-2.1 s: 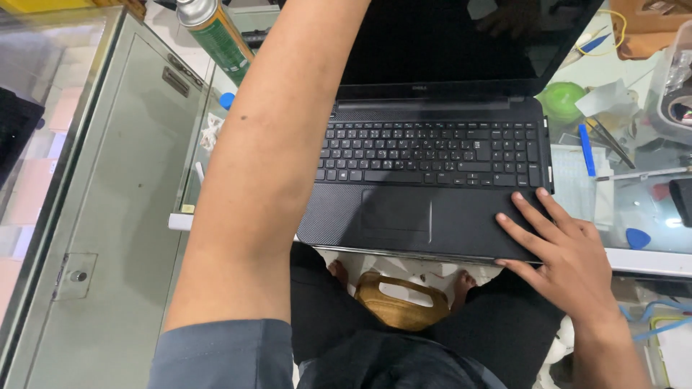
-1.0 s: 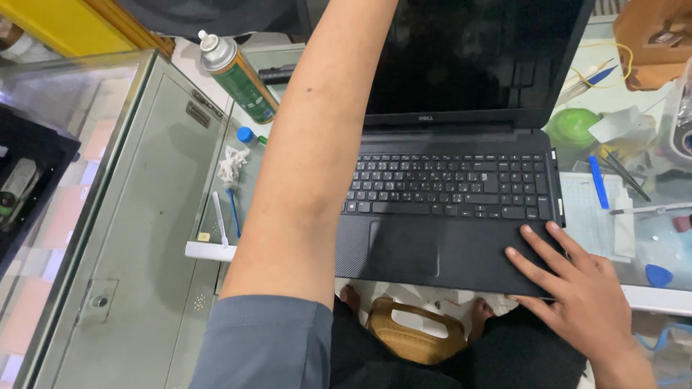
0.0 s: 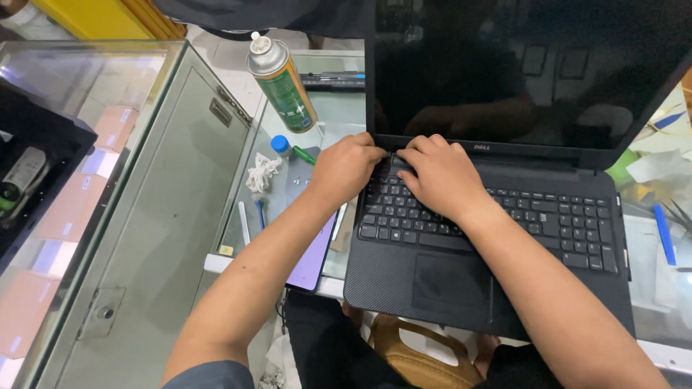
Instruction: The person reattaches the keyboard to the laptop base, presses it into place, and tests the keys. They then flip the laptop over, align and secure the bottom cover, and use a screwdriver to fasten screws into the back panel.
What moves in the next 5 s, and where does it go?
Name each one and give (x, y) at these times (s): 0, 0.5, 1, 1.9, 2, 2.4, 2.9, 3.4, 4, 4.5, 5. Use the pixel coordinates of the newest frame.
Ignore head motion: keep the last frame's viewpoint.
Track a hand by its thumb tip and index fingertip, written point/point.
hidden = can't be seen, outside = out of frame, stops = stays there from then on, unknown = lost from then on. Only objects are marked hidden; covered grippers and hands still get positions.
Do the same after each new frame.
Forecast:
flat metal pry tool: (244, 223) (244, 223) (244, 223) (244, 223) (244, 223) (239, 215) (373, 127) (386, 125) (380, 131) (382, 137) (378, 139)
left hand: (377, 158)/(382, 159) (360, 158)/(374, 149) (371, 175)/(375, 166) (233, 181)/(238, 181) (225, 204)/(231, 205) (244, 229)/(234, 233) (375, 140)/(376, 135) (385, 134)/(388, 133) (378, 141)/(383, 136) (383, 146)/(383, 142) (379, 148)/(379, 144)

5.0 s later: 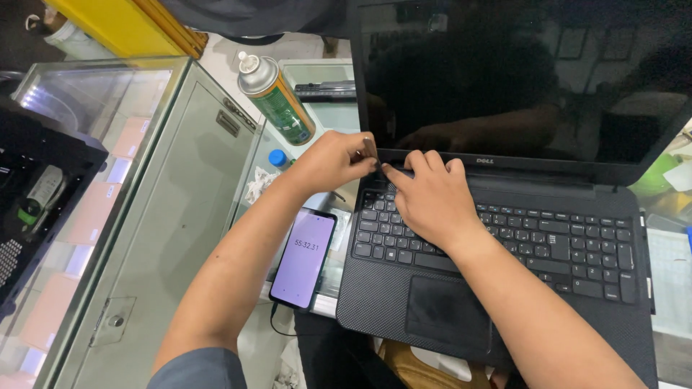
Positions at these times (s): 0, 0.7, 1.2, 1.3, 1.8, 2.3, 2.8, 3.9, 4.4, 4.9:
black Dell laptop: (492, 189) (492, 189) (492, 189) (492, 189) (492, 189) (492, 189) (492, 189) (492, 189) (492, 199) (492, 209)
flat metal pry tool: (372, 153) (357, 152) (594, 166) (610, 170) (611, 189) (625, 187) (395, 160) (366, 165) (396, 122) (453, 42)
left hand: (373, 163)/(373, 159) (362, 150)/(362, 143) (597, 177)/(611, 169) (613, 176)/(626, 175) (610, 188)/(621, 187) (625, 188)/(630, 185) (393, 154)/(395, 152) (367, 164)/(373, 166) unknown
right hand: (400, 189)/(391, 174) (405, 192)/(392, 174) (635, 213)/(619, 187) (641, 213)/(624, 187) (642, 219)/(619, 189) (621, 219)/(612, 188) (629, 221)/(603, 183) (631, 227)/(600, 187) (586, 257)/(596, 214) (482, 368)/(474, 308)

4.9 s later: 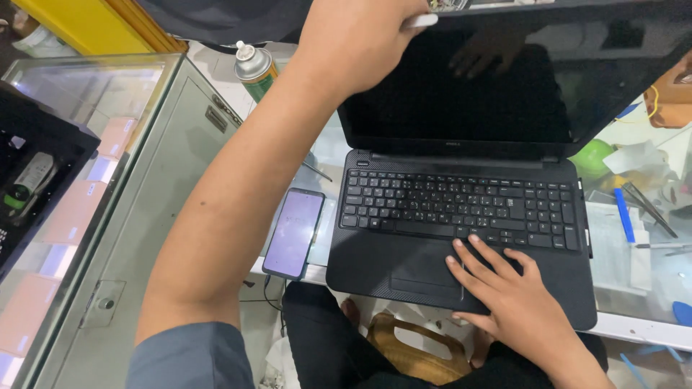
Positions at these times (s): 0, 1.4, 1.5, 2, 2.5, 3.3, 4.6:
black Dell laptop: (460, 173) (457, 225) (454, 227) (448, 226) (472, 230) (448, 159) (458, 212)
flat metal pry tool: (419, 21) (393, 320) (393, 319) (347, 299) (302, 263) (339, 83) (386, 137)
left hand: (409, 29)/(409, 30) (394, 296)/(404, 282) (396, 300)/(401, 283) (332, 290)/(368, 262) (324, 252)/(323, 230) (355, 85)/(346, 76) (392, 141)/(372, 149)
right hand: (458, 317)/(448, 261) outside outside (561, 334)/(580, 281) (664, 317)/(670, 267) (607, 126)/(609, 86) (576, 195)/(584, 179)

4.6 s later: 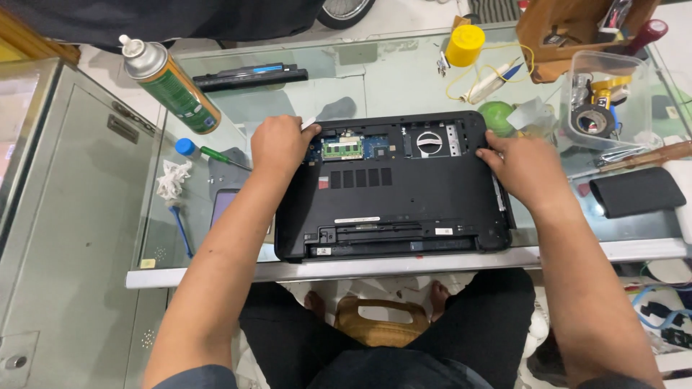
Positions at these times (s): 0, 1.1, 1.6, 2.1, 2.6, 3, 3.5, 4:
flat metal pry tool: (307, 123) (212, 180) stops
black vented bottom cover panel: hidden outside outside (219, 273) (388, 114) (400, 124) (395, 127) (390, 130)
left hand: (314, 126)/(296, 137) (168, 211)/(156, 213) unknown

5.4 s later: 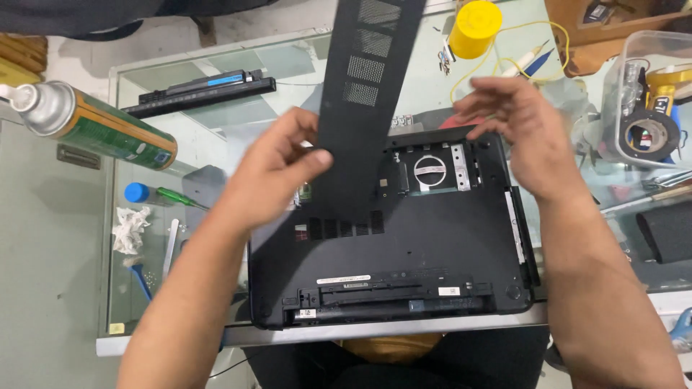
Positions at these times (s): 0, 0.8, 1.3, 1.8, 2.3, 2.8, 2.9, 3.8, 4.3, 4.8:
black vented bottom cover panel: (365, 92) (397, 138) (410, 188) (393, 170) (391, 173) (383, 175) (384, 174) (389, 178) (380, 176) (369, 178)
left hand: (328, 155)/(324, 142) (346, 180)/(341, 149) (329, 207)/(336, 143) (305, 178)/(314, 149) (307, 184)/(307, 159) (270, 191)/(276, 163) (272, 193)/(274, 169) (280, 213)/(276, 185) (283, 217)/(279, 190) (274, 198)/(254, 169)
right hand: (513, 110)/(479, 80) (439, 176)/(424, 140) (463, 164)/(438, 154) (456, 171)/(441, 134) (452, 173)/(438, 140) (460, 171)/(450, 131) (462, 169)/(453, 129) (462, 178)/(449, 139) (471, 192)/(465, 157) (475, 174)/(464, 145)

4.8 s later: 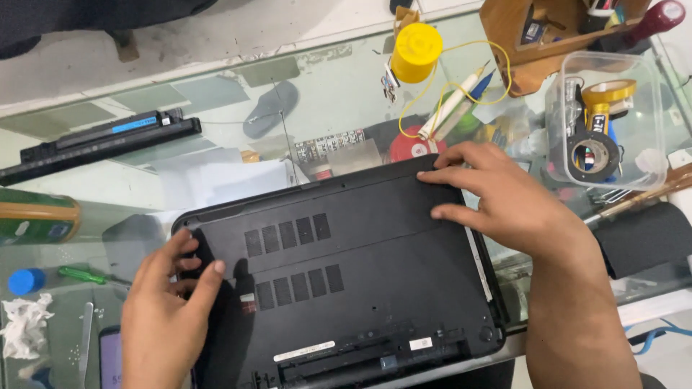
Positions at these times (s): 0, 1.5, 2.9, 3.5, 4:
black vented bottom cover panel: (324, 225) (353, 214) (348, 294) (360, 284) (341, 280)
left hand: (215, 264)/(186, 229) (284, 254)/(262, 211) (324, 286)/(332, 266) (217, 356)/(209, 318) (193, 335)/(191, 324)
right hand: (437, 207)/(422, 175) (428, 217)/(416, 166) (375, 264)/(374, 255) (393, 240)/(389, 232) (398, 243)/(401, 224)

